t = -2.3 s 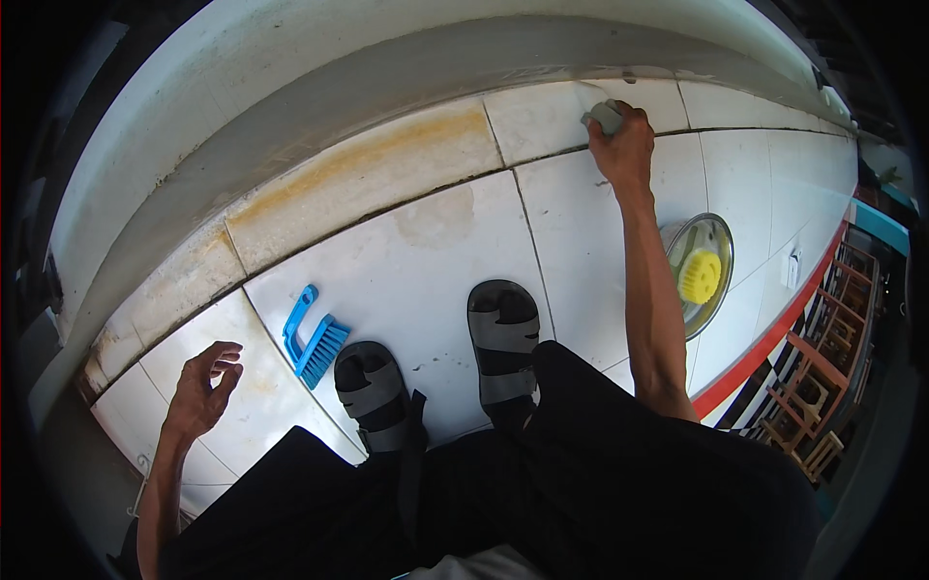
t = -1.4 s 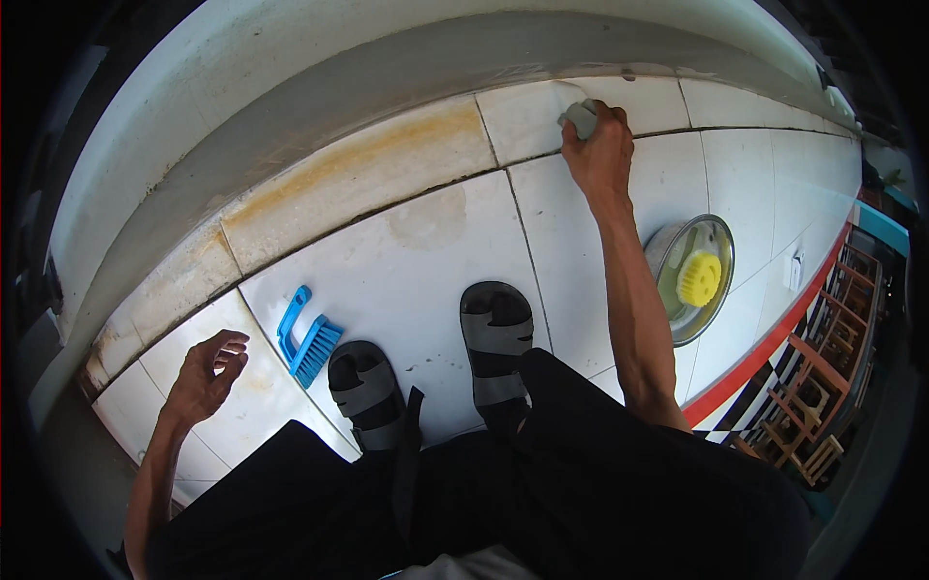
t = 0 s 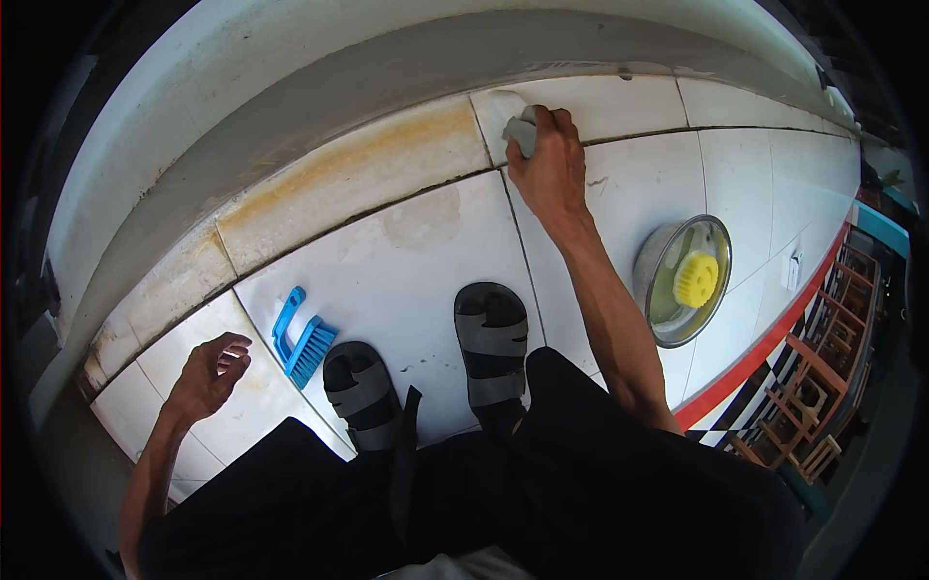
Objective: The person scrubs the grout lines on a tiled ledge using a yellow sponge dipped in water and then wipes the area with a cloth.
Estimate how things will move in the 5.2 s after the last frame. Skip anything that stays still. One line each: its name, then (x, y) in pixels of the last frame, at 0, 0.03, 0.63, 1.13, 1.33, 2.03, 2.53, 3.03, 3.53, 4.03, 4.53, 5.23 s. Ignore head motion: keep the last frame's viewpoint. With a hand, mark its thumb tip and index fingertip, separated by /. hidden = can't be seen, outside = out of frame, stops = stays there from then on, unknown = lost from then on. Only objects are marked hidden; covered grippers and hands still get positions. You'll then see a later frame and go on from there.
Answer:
grey and white scrubbing pad: (520, 129) (538, 123) (549, 122) (503, 128) (569, 121) (628, 117) (675, 115) (690, 112) (699, 128) (698, 107) stops
left hand: (243, 355)/(245, 343) (245, 351)/(247, 339) (242, 344)/(246, 332) (249, 345)/(251, 336) (244, 324)/(246, 314) (242, 347)/(243, 338) stops
right hand: (529, 140)/(547, 118) (543, 136)/(560, 116) (541, 137)/(557, 119) (512, 143)/(532, 121) (557, 134)/(576, 119) (616, 123)/(629, 107) (668, 118)/(681, 112) (673, 114)/(684, 105) (685, 132)/(697, 120) (687, 108)/(699, 102) stops

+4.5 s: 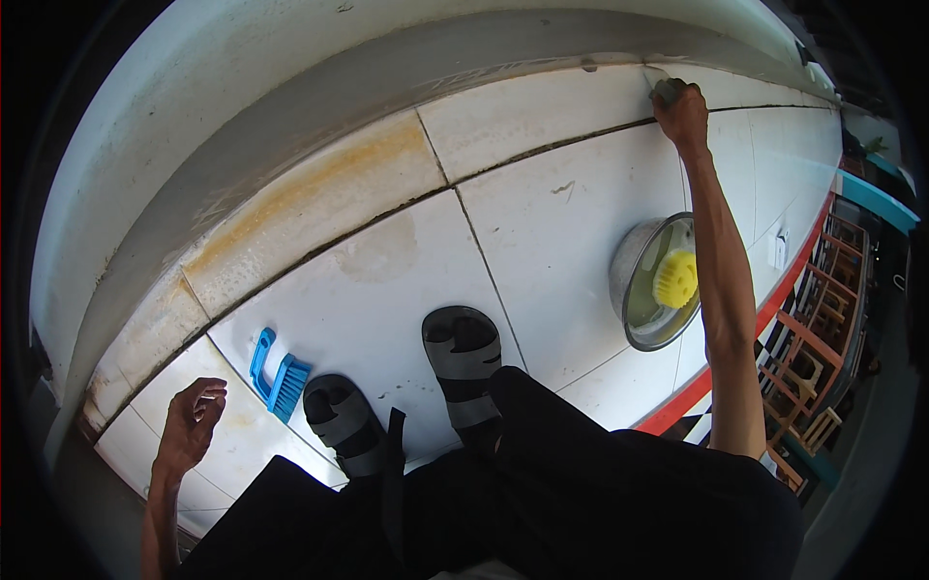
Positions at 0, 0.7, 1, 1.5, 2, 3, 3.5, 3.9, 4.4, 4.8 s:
grey and white scrubbing pad: (665, 90) (666, 89) (658, 93) (653, 91) (651, 93) (650, 96) (671, 119) (657, 112) (616, 111) (610, 113)
right hand: (652, 92)/(663, 80) (656, 94)/(665, 80) (654, 95)/(663, 80) (653, 93)/(660, 80) (657, 97)/(663, 79) (651, 102)/(655, 81) (669, 131)/(671, 104) (675, 124)/(656, 96) (649, 116)/(624, 92) (638, 117)/(611, 93)

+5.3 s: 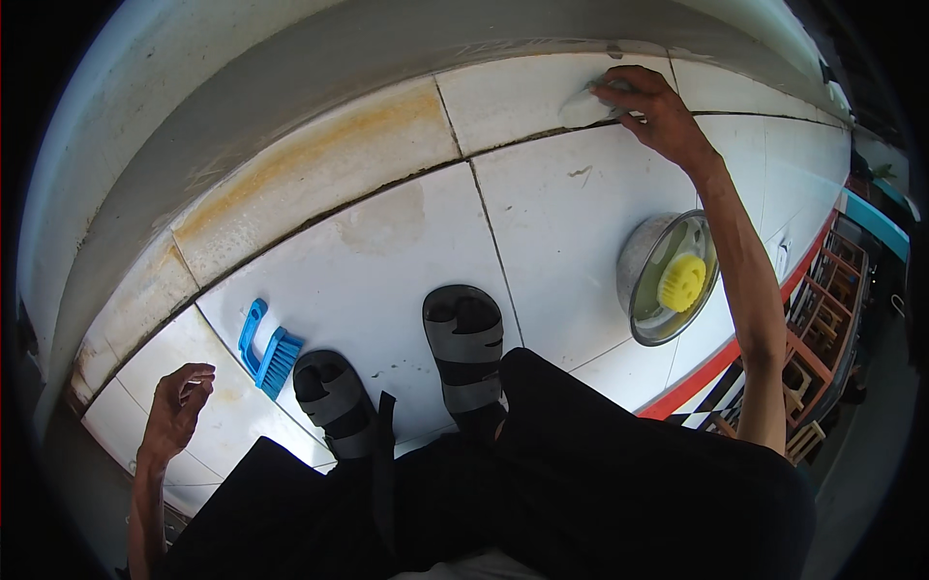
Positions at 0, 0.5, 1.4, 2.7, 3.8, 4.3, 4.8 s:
grey and white scrubbing pad: (598, 101) (554, 101) (514, 106) (507, 117) (523, 104) (506, 123) (524, 110)
right hand: (629, 112)/(600, 85) (592, 113)/(554, 90) (548, 113)/(511, 90) (535, 128)/(516, 86) (552, 115)/(519, 81) (546, 116)/(507, 87) (557, 123)/(512, 103)

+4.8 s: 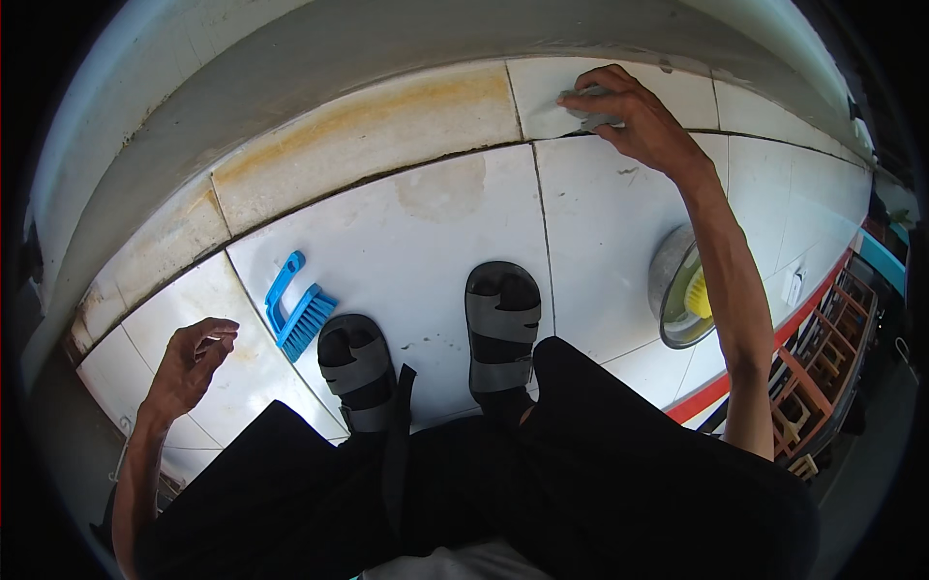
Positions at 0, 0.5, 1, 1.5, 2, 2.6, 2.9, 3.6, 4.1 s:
grey and white scrubbing pad: (578, 107) (601, 108) (635, 110) (719, 114) (706, 109) (726, 111) (720, 112) (668, 101) (613, 92)
right hand: (606, 124)/(568, 99) (624, 119)/(595, 86) (642, 123)/(622, 85) (710, 123)/(715, 98) (708, 109)/(720, 94) (716, 109)/(726, 98) (710, 110)/(723, 99) (651, 106)/(664, 90) (623, 110)/(631, 75)

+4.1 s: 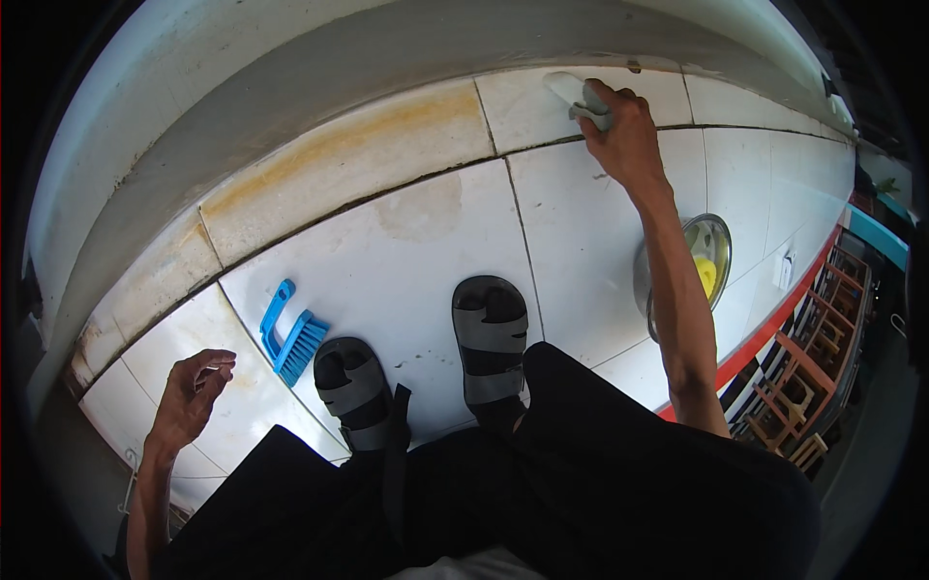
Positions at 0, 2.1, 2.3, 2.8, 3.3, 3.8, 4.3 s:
grey and white scrubbing pad: (584, 100) (699, 113) (651, 105) (702, 105) (658, 105) (657, 103) (661, 115)
right hand: (595, 117)/(600, 81) (692, 125)/(693, 106) (669, 120)/(669, 92) (692, 106)/(706, 96) (665, 111)/(678, 91) (651, 120)/(649, 87) (667, 129)/(664, 99)

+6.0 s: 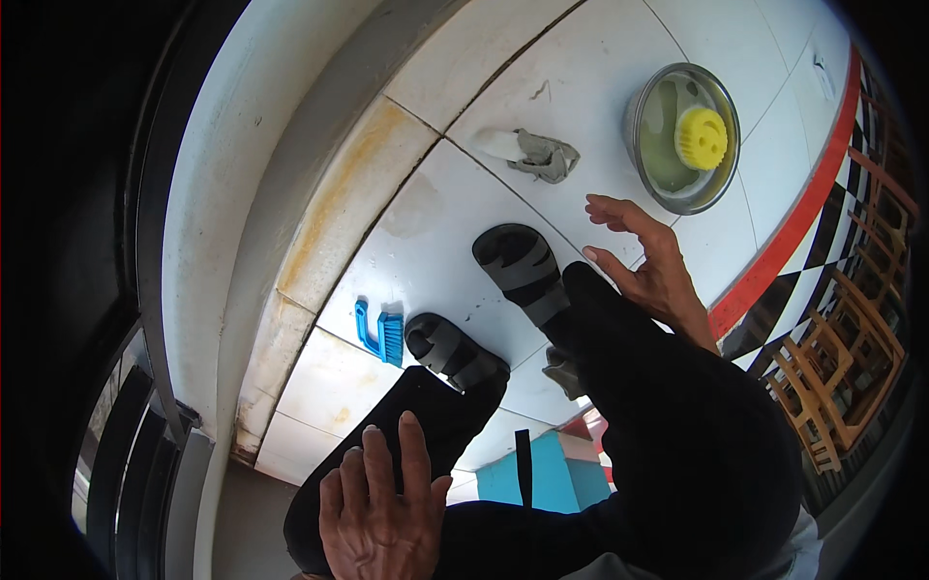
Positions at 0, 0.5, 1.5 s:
left hand: (436, 484)/(403, 424) outside/(357, 565) outside
right hand: (597, 244)/(598, 194) (650, 457)/(655, 441) (601, 555)/(588, 545)

